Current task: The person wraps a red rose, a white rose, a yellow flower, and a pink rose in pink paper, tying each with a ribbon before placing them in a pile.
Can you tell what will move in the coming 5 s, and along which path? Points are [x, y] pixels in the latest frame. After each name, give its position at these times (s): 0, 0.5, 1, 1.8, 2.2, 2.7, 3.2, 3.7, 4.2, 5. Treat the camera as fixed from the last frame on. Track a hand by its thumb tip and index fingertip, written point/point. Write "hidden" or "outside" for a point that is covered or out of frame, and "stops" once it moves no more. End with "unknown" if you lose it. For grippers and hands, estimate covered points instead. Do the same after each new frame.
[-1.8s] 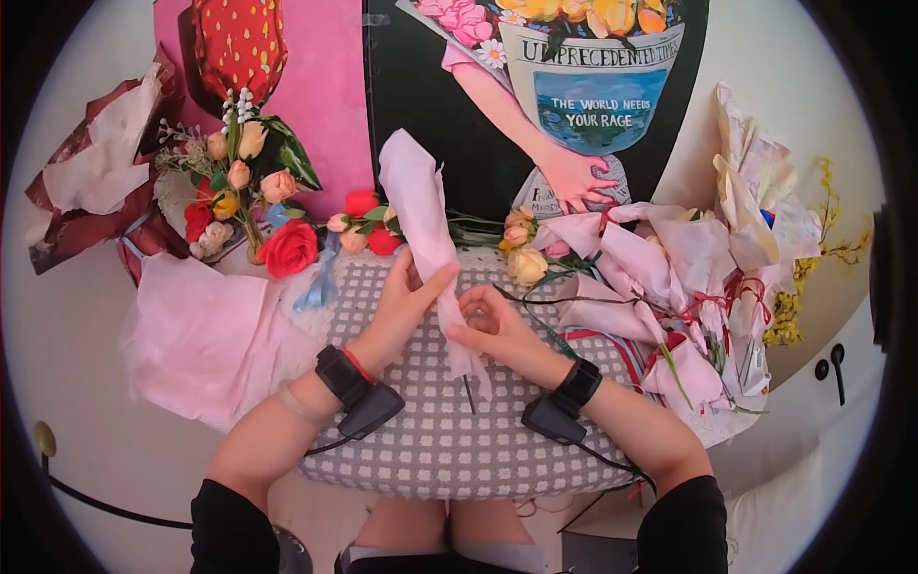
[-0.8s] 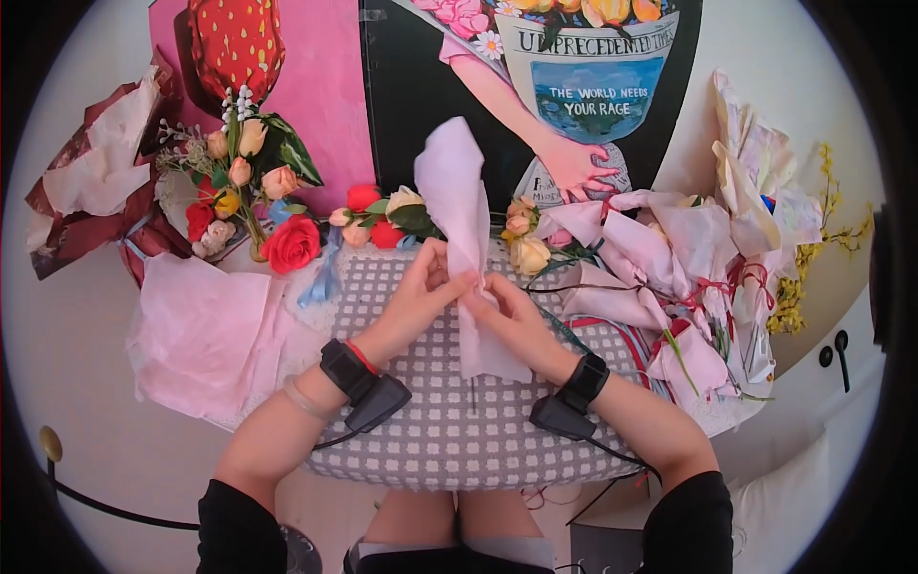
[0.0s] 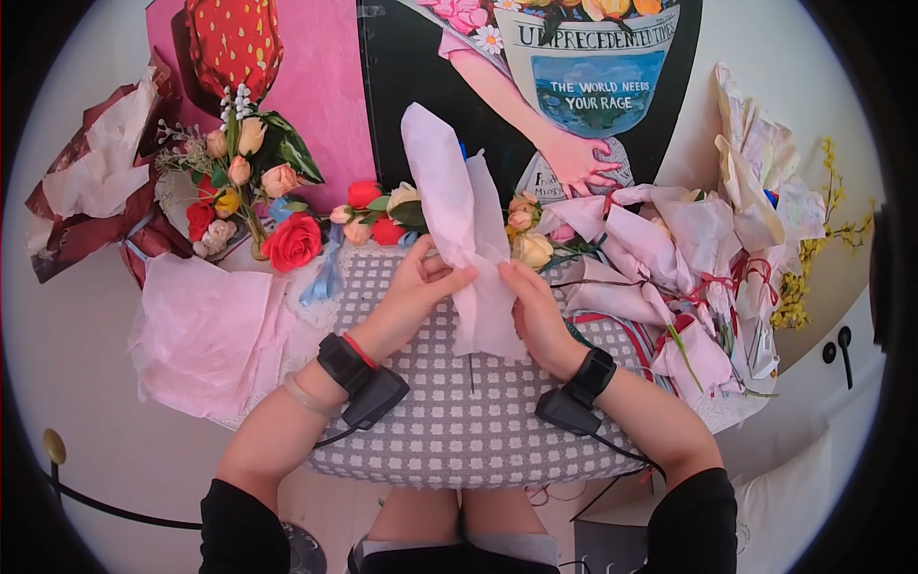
pink wrapping paper sheet: [462, 227] [484, 237] [488, 231] [528, 194] [528, 201] [522, 206] [520, 215] [516, 322] [495, 418] [493, 293]
blue rose: [462, 155] [518, 155] [431, 156] [404, 159] [440, 143] [443, 138] [413, 188] outside [416, 167] [396, 178]
left hand: [472, 274]/[461, 232] [451, 253]/[468, 242] [458, 262]/[450, 231] [461, 264]/[465, 239] [466, 272]/[460, 238] [473, 274]/[470, 229] [480, 295]/[481, 252] [470, 331]/[497, 289] [420, 390]/[468, 370] [422, 262]/[457, 234]
right hand: [506, 264]/[489, 273] [508, 264]/[494, 256] [522, 254]/[511, 260] [492, 277]/[482, 265] [484, 294]/[477, 279] [508, 265]/[496, 260] [472, 270]/[480, 260] [542, 28]/[529, 50] [475, 179]/[468, 174] [609, 187]/[563, 203]

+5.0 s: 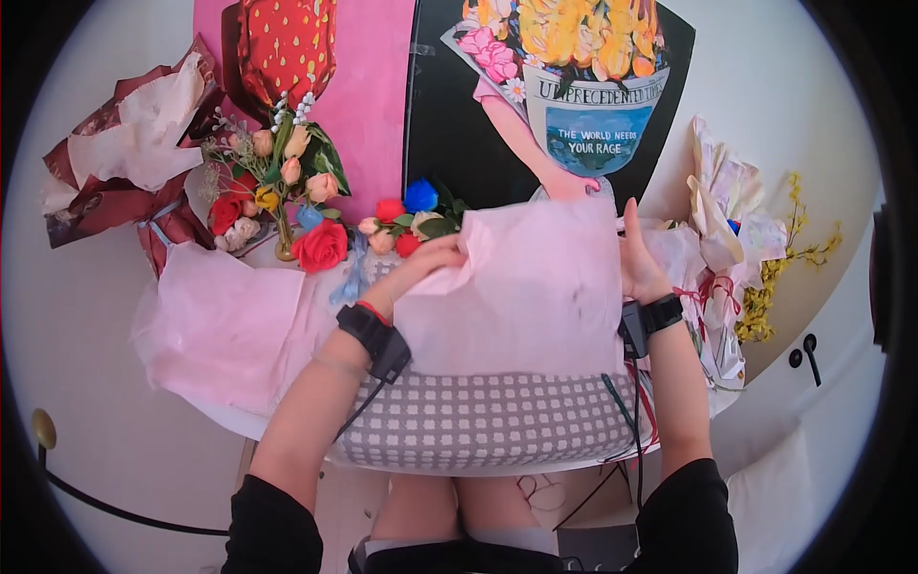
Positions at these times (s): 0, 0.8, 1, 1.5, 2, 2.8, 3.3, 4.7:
pink wrapping paper sheet: [519, 291] [318, 322] [233, 303] [232, 316] [244, 320] [229, 320] stops
left hand: [464, 265]/[486, 246] [215, 281]/[220, 265] [160, 262]/[166, 263] [224, 318]/[210, 284] [222, 301]/[219, 273] [490, 262]/[493, 289] [467, 241]/[474, 275] [488, 265]/[496, 267]
right hand: [604, 216]/[568, 227] [464, 310]/[448, 327] [447, 329]/[438, 348] [452, 334]/[445, 352] [462, 340]/[457, 354] [502, 262]/[496, 278] [510, 253]/[469, 288] [491, 292]/[480, 273]

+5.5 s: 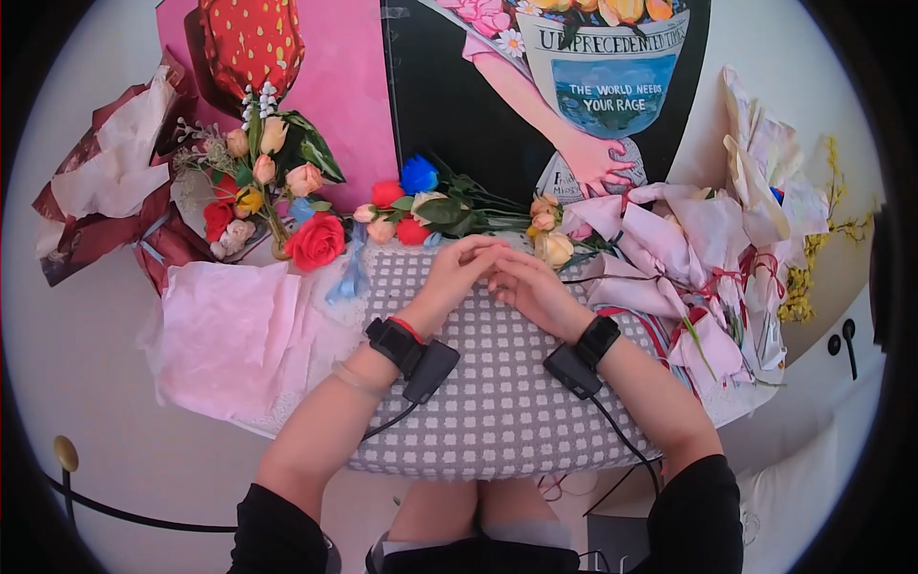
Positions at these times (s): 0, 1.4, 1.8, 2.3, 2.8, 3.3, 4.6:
cream rose bouquet in pink paper: [714, 235] [714, 235] [714, 235] [720, 236] [713, 174] [609, 137] [516, 218]
red ribbon: [726, 276] [726, 276] [726, 276] [730, 272] [752, 230] [576, 187] [507, 254]
left hand: [498, 252]/[505, 245] [472, 232]/[486, 238] [464, 224]/[484, 234] [465, 226]/[480, 232] [477, 232]/[487, 236] [477, 232]/[493, 244] [494, 249]/[500, 267]
right hand: [504, 259]/[487, 257] [567, 143]/[536, 166] [727, 237]/[739, 242] [723, 290]/[738, 281] [749, 242]/[758, 227] [581, 212]/[571, 233] [507, 283]/[492, 287]

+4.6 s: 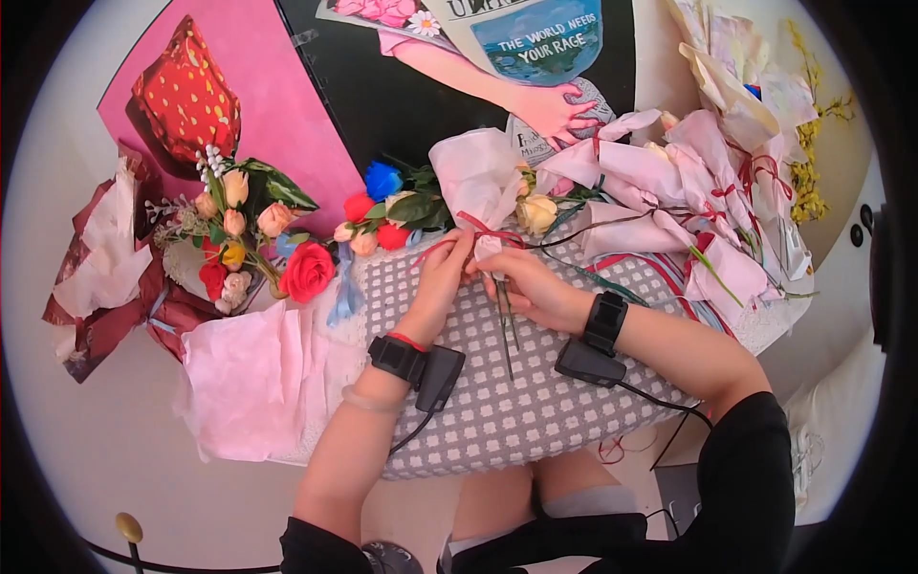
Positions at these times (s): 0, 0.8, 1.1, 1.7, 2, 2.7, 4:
left hand: [466, 231]/[480, 247] [466, 230]/[472, 240] [463, 223]/[471, 232] [467, 226]/[472, 233] [468, 225]/[473, 230] stops
right hand: [486, 262]/[473, 270] [492, 233]/[473, 262] [490, 235]/[480, 256] [487, 239]/[476, 250] [489, 238]/[476, 247] [496, 231]/[479, 255] [497, 231]/[475, 255]

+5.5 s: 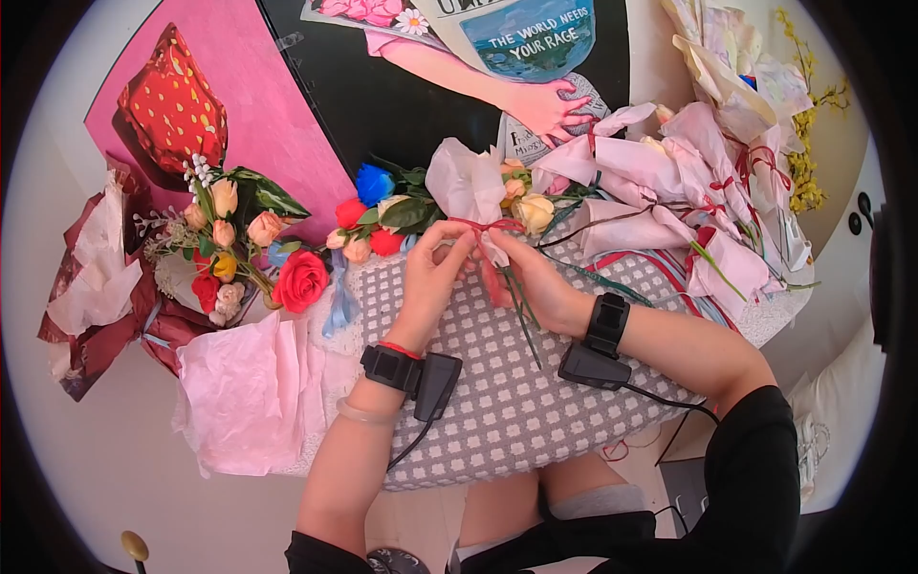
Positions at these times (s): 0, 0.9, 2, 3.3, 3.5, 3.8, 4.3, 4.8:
left hand: [470, 237]/[474, 234] [459, 226]/[468, 233] [465, 238]/[466, 227] [455, 226]/[463, 234] [459, 228]/[466, 235] stops
right hand: [499, 225]/[478, 255] [488, 238]/[474, 262] [487, 239]/[472, 263] [480, 246]/[474, 260] stops

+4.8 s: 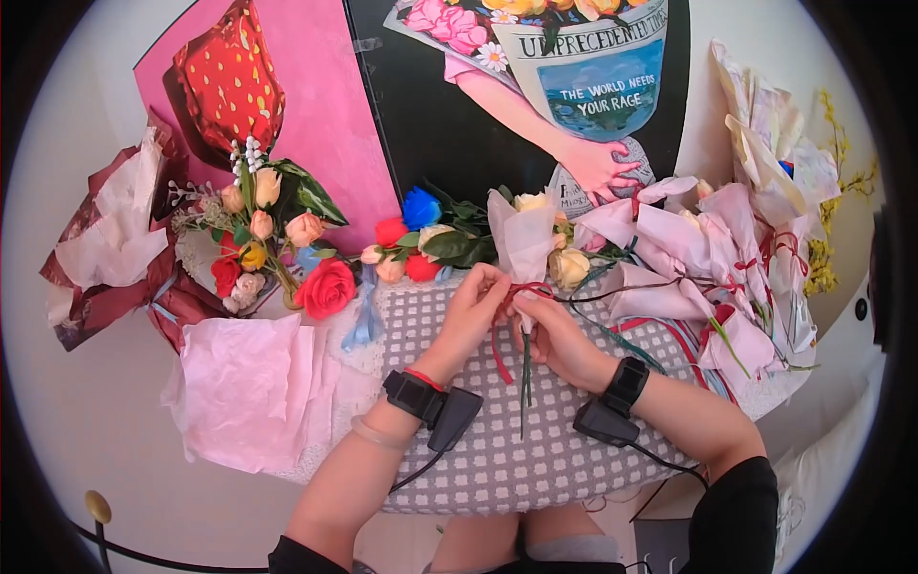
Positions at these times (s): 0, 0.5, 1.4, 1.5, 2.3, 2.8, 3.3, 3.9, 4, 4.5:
cream rose bouquet in pink paper: [524, 247] [523, 247] [522, 246] [523, 247] [525, 238] [553, 215] [753, 104] [444, 230] [432, 227] [422, 233]
red ribbon: [516, 290] [515, 291] [513, 291] [514, 291] [518, 285] [473, 263] [543, 299] [563, 324] [566, 316] [552, 301]
left hand: [506, 277]/[508, 284] [506, 279]/[507, 285] [507, 278]/[509, 284] [506, 278]/[508, 284] [506, 273]/[507, 280] [417, 252]/[424, 260] [469, 266]/[462, 263] [488, 261]/[497, 282] [479, 258]/[484, 279] [467, 256]/[473, 277]
right hand: [524, 295]/[512, 315] [522, 296]/[512, 315] [522, 296]/[511, 316] [522, 295]/[510, 315] [530, 292]/[514, 311] [560, 286]/[535, 300] [707, 178]/[673, 169] [543, 305]/[555, 312] [554, 313]/[565, 310] [570, 294]/[574, 291]

